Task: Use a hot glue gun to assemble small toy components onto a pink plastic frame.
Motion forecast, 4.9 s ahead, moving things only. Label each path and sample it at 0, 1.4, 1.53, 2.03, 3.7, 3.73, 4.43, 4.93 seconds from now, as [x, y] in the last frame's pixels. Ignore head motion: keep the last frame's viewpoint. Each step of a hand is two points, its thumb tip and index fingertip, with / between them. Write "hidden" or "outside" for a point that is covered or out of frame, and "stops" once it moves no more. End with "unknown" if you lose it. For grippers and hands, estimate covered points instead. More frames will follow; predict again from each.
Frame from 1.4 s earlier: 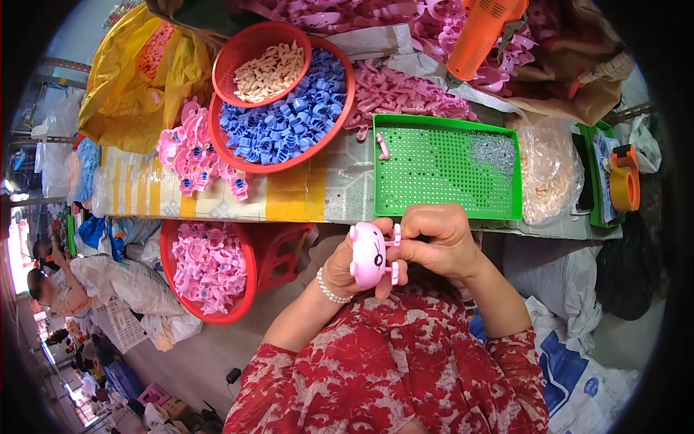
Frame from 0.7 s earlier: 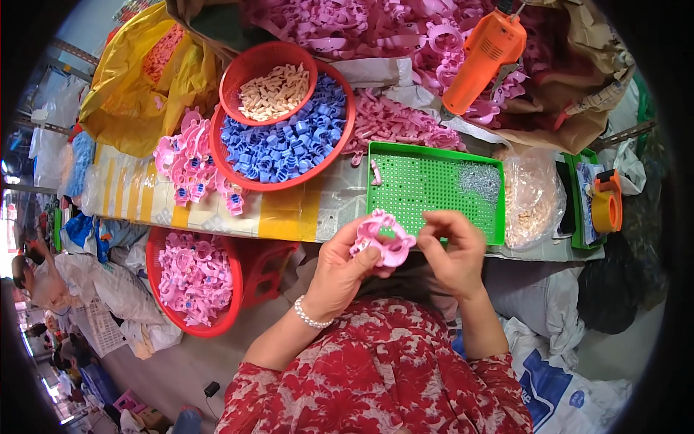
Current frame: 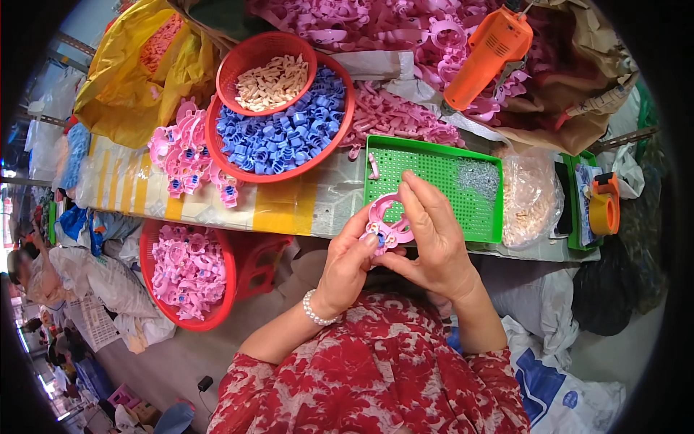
pink plastic toy frame: [388, 222] [389, 228] [391, 226] [375, 220] [376, 207] [376, 206] [389, 201] [394, 200]
orange electric tool: [488, 56] [488, 56] [488, 56] [488, 56] [488, 135] [489, 136] [535, 169] [509, 220]
left hand: [377, 231]/[386, 201] [389, 240]/[385, 211] [389, 237]/[386, 209] [371, 234]/[366, 209] [371, 219]/[371, 204] [370, 218]/[371, 204] [388, 229]/[379, 196] [396, 226]/[384, 194]
right hand: [385, 250]/[402, 186] [391, 258]/[402, 196] [391, 258]/[403, 193] [492, 90]/[499, 58] [447, 146]/[452, 137] unknown

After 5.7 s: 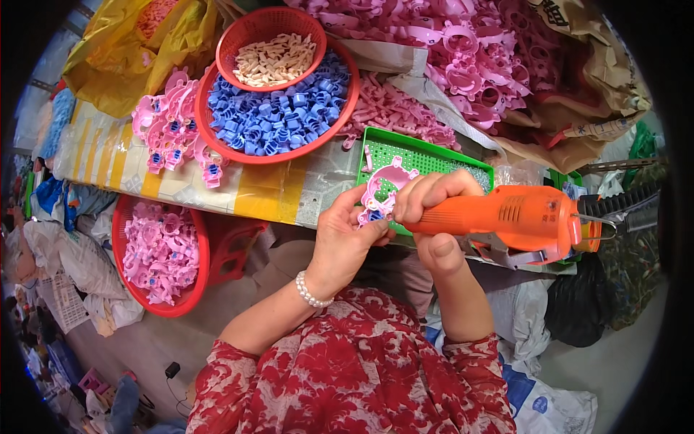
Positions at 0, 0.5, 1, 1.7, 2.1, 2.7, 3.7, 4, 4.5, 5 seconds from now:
pink plastic toy frame: [386, 191] [386, 191] [377, 189] [385, 198] [398, 193] [419, 195] [411, 192] [409, 194] [416, 199] [325, 194]
orange electric tool: [499, 217] [531, 230] [502, 191] [499, 190] [513, 196] [563, 242] [517, 204] [515, 218] [553, 220] [511, 133]
left hand: [386, 218]/[375, 185] [383, 219]/[374, 185] [363, 203]/[366, 185] [371, 213]/[376, 191] [386, 208]/[387, 186] [414, 212]/[407, 182] [413, 216]/[413, 190] [413, 214]/[412, 193] [409, 216]/[406, 194] [319, 200]/[322, 183]
right hand: [440, 250]/[433, 196] [481, 272]/[465, 204] [466, 200]/[464, 176] [461, 196]/[461, 177] [480, 206]/[474, 178] [534, 303]/[511, 208] [483, 240]/[465, 183] [463, 248]/[457, 192] [519, 274]/[492, 185] [488, 139]/[483, 125]

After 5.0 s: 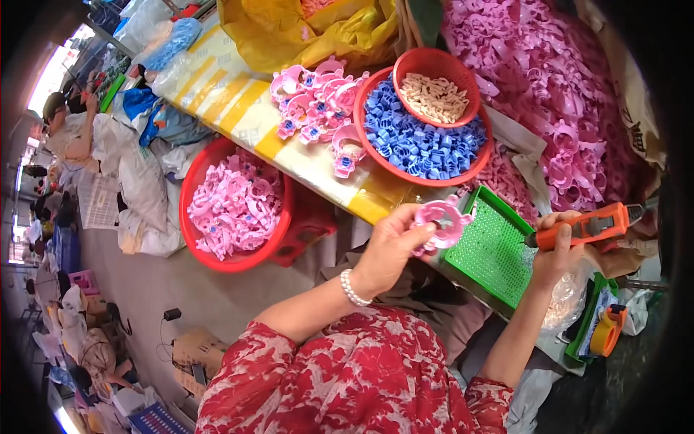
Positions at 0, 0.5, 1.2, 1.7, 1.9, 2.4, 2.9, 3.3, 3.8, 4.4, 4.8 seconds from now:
pink plastic toy frame: [440, 224] [341, 65] stops
orange electric tool: [583, 227] [591, 211] [594, 190] [592, 179] stops
pink plastic toy frame: hidden hidden hidden hidden hidden hidden hidden hidden [501, 239] [425, 210] [418, 209]
left hand: [433, 226]/[437, 214] [336, 68]/[329, 59] [467, 223]/[482, 211] [480, 220]/[482, 213] [509, 193]/[522, 180] [488, 221]/[499, 203] [495, 145]/[497, 133] [478, 81]/[478, 82] [488, 216]/[493, 216] [412, 197]/[431, 185] [394, 187]/[436, 188]
right hand: [565, 227]/[564, 216] [564, 210]/[566, 201] [551, 209]/[560, 204] [545, 237]/[547, 231] [531, 246]/[534, 241] [519, 245]/[522, 245] [512, 245]/[516, 247] [513, 241]/[515, 245] [506, 255]/[525, 235] [452, 234]/[468, 209] [461, 162]/[458, 157]

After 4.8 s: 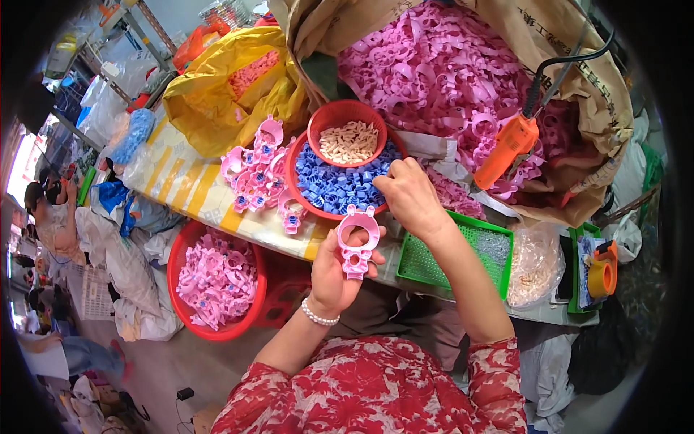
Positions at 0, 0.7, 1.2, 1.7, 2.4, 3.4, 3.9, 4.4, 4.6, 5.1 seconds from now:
pink plastic toy frame: [357, 241] [366, 231] [371, 237] [380, 243] [378, 241] [381, 245] [382, 246] [392, 237] [401, 236] [401, 231]
small blue plastic piece: hidden [370, 249] [373, 254] [380, 261] [377, 262] [386, 268] [391, 262] [396, 256] [403, 259] [411, 251]
left hand: [331, 229]/[368, 218] [344, 230]/[357, 202] [345, 237]/[364, 207] [355, 243]/[374, 214] [353, 239]/[379, 217] [355, 241]/[379, 221] [357, 241]/[381, 222] [367, 237]/[389, 213] [375, 240]/[396, 213] [380, 232]/[395, 203]
right hand: [388, 188]/[384, 186] [377, 250]/[380, 248] [380, 255]/[387, 258] [387, 261]/[392, 264] [383, 260]/[396, 262] [397, 278]/[389, 261] [401, 277]/[395, 263] [397, 267]/[405, 258] [396, 269]/[411, 259] [412, 257]/[415, 243]

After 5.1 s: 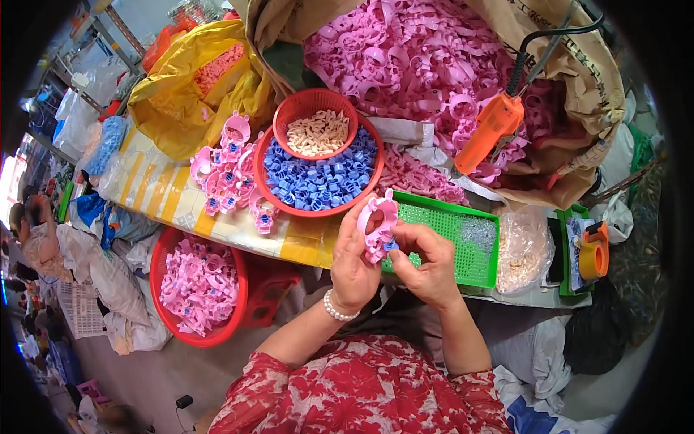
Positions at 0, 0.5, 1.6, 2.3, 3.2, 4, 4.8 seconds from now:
pink plastic toy frame: [377, 226] [376, 224] [394, 241] [392, 239] [388, 280] [382, 267] [350, 246]
small blue plastic piece: [390, 246] [390, 245] [378, 262] [380, 260] hidden hidden hidden
left hand: [354, 229]/[369, 196] [351, 225]/[368, 194] [374, 223]/[401, 228] [362, 221]/[398, 224] [381, 294]/[392, 269] [379, 285]/[382, 242] [354, 263]/[348, 224]
right hand: [391, 252]/[394, 237] [397, 254]/[399, 246] [396, 285]/[391, 267] [418, 246]/[421, 231] [409, 264]/[413, 269] [398, 249]/[404, 254] [353, 148]/[354, 143]

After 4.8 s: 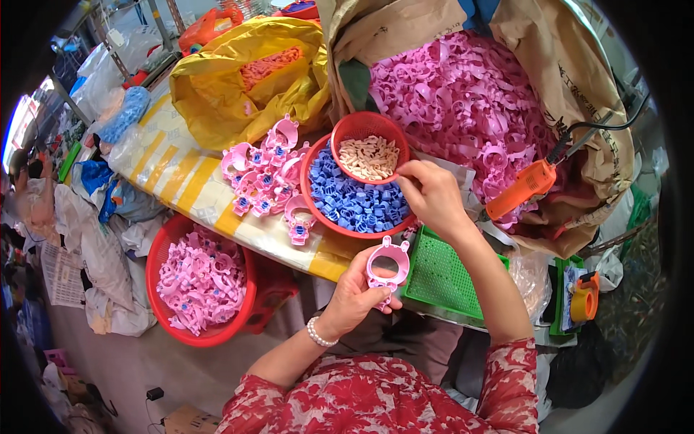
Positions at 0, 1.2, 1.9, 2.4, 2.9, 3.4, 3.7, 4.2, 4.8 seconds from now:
pink plastic toy frame: [387, 269] [376, 232] [386, 225] [394, 233] [393, 236] [391, 237] [394, 239] [406, 250] [413, 257]
small blue plastic piece: hidden hidden [390, 249] [396, 256] [395, 258] [393, 259] [394, 260] [402, 270] [401, 279]
small cream plastic piece: [394, 177] [400, 242] [413, 254] [416, 257] [418, 260] [420, 263] [418, 262] hidden hidden
left hand: [389, 286]/[386, 249] [384, 253]/[370, 216] [406, 248]/[387, 217] [418, 260]/[396, 221] [415, 262]/[398, 225] [412, 260]/[396, 225] [410, 259]/[399, 226] [381, 245]/[407, 235] [388, 253]/[416, 245]
right hand: [405, 178]/[406, 174] [410, 243]/[409, 235] [420, 260]/[422, 254] [423, 259]/[424, 256] [427, 262]/[426, 258] [427, 268]/[426, 260] [429, 268]/[430, 263] [422, 272]/[424, 263] [416, 284]/[415, 269]

